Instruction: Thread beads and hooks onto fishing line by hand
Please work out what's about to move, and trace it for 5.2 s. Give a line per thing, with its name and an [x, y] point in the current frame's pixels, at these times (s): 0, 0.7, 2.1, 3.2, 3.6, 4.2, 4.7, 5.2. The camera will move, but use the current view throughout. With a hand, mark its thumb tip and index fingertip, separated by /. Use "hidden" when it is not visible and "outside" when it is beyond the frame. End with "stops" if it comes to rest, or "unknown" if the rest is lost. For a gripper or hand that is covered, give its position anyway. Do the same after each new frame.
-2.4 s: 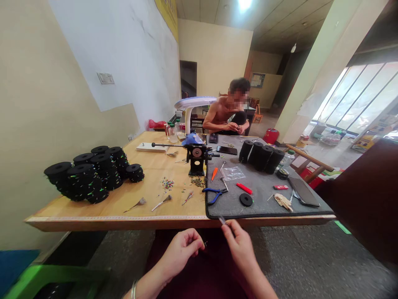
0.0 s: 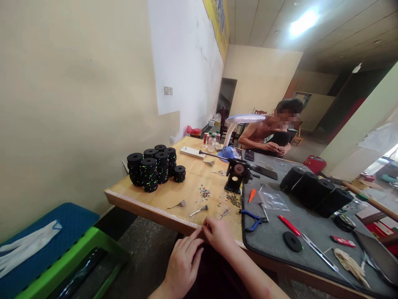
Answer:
fishing line with small beads: [201, 229] [201, 228] [208, 231] [233, 245] [245, 250] [250, 250] [250, 250] [249, 246]
left hand: [198, 249]/[205, 242] [196, 245]/[202, 234] [195, 239]/[201, 227] [235, 245]/[230, 253] [245, 246]/[236, 251] [250, 248]/[239, 251] [254, 250]/[242, 253] [254, 249]/[244, 249]
right hand: [205, 227]/[203, 230] [203, 225]/[202, 229] [218, 230]/[214, 232] [236, 242]/[229, 242] [255, 259]/[247, 259] [258, 259]/[254, 261] [254, 259]/[253, 263] [262, 260]/[259, 263]

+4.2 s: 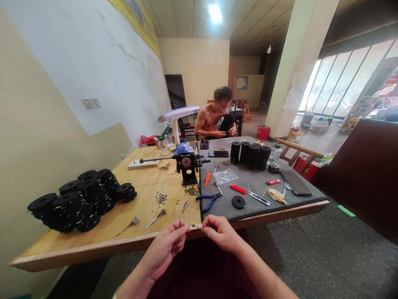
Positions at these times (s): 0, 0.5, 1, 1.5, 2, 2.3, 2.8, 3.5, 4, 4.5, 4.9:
right hand: [206, 230]/[203, 233] [203, 231]/[202, 235] [212, 228]/[210, 232] [198, 230]/[198, 232] [203, 231]/[203, 234] [205, 230]/[206, 234] [199, 237]/[197, 225] [199, 229]/[198, 233] [203, 229]/[201, 232] [196, 227]/[194, 230] [199, 228]/[199, 232]

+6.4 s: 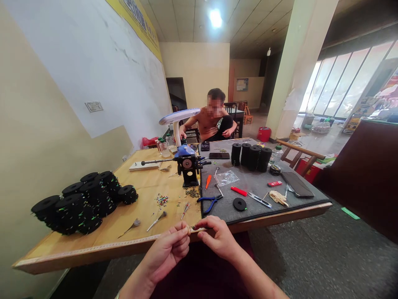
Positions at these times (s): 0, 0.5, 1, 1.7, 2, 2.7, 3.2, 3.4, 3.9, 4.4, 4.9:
fishing line with small beads: [193, 228] [192, 230] [192, 232] [191, 232] [191, 233] [192, 232] [191, 234] [193, 233] [190, 231] [172, 230] [161, 234]
left hand: [188, 229]/[184, 235] [186, 229]/[182, 235] [188, 229]/[183, 235] [188, 230]/[183, 237] [189, 230]/[184, 238] [194, 229]/[188, 238] [191, 230]/[185, 237] [190, 229]/[183, 237] [192, 229]/[186, 237] [165, 227]/[166, 233] [144, 234]/[150, 226]
right hand: [199, 234]/[195, 230] [196, 230]/[197, 236] [195, 240]/[196, 235] [196, 233]/[195, 237] [200, 235]/[195, 239] [195, 232]/[196, 238] [196, 233]/[199, 239] [197, 233]/[200, 240] [191, 229]/[188, 228] [180, 231]/[179, 233] [176, 231]/[175, 234]

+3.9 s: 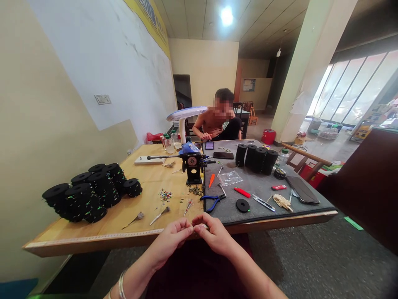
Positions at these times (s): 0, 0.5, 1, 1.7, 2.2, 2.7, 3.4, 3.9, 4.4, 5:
black foam spool: [243, 205] [243, 205] [243, 205] [243, 205] [243, 205] [243, 205] [243, 205] [243, 205] [243, 206] [205, 214]
fishing line with small beads: [194, 228] [175, 226] [164, 229] [168, 229] [168, 230] [172, 228] [175, 228] [181, 228] hidden hidden
left hand: [197, 227]/[190, 234] [168, 223]/[169, 229] [148, 228]/[154, 220] [159, 246]/[164, 228] [157, 249]/[161, 228] [158, 248]/[163, 231] [159, 248]/[163, 232] [157, 232]/[156, 220] unknown
right hand: [195, 227]/[192, 225] [183, 227]/[182, 229] [178, 227]/[177, 230] [178, 228]/[177, 232] [177, 227]/[176, 232] [185, 226]/[183, 229] [192, 227]/[189, 230] [187, 220]/[187, 221] [242, 204]/[247, 201] [207, 204]/[206, 206]

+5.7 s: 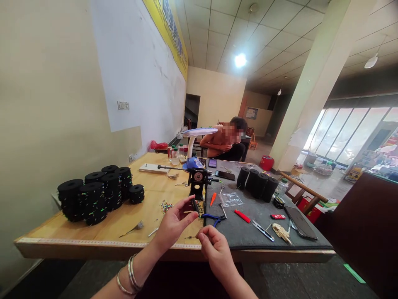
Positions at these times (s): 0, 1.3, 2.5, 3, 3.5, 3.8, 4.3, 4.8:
black foam spool: [193, 208] [199, 229] [201, 236] [201, 260] [203, 258] [208, 250] [209, 249] [203, 259]
fishing line with small beads: [192, 237] [201, 244] [205, 244] [207, 249] [207, 247] [207, 249] [208, 253] [208, 256]
left hand: [196, 212]/[196, 197] [203, 232]/[200, 222] [206, 240]/[204, 233] [202, 252]/[205, 252] [200, 249]/[204, 250] [207, 251]/[206, 248] [209, 248]/[207, 248] [209, 251]/[205, 254]
right hand: [199, 233]/[200, 242] [202, 252]/[204, 264] [208, 246]/[206, 253] [212, 247]/[212, 255] [212, 251]/[208, 253] [212, 254]/[211, 255] [213, 255]/[210, 256] [212, 258]/[208, 257]

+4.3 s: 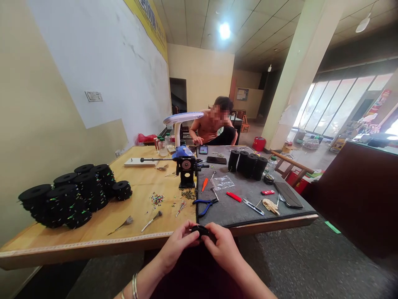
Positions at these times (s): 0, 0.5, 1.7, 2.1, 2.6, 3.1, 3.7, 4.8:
black foam spool: [200, 232] [195, 242] [194, 242] [194, 240] [199, 242] [200, 243] [199, 244] [202, 247]
left hand: [200, 232]/[198, 232] [200, 234]/[197, 237] [191, 235]/[191, 219] [198, 238]/[196, 226] [198, 243]/[198, 230] [200, 239]/[200, 233] [203, 238]/[201, 236] [204, 248]/[202, 238]

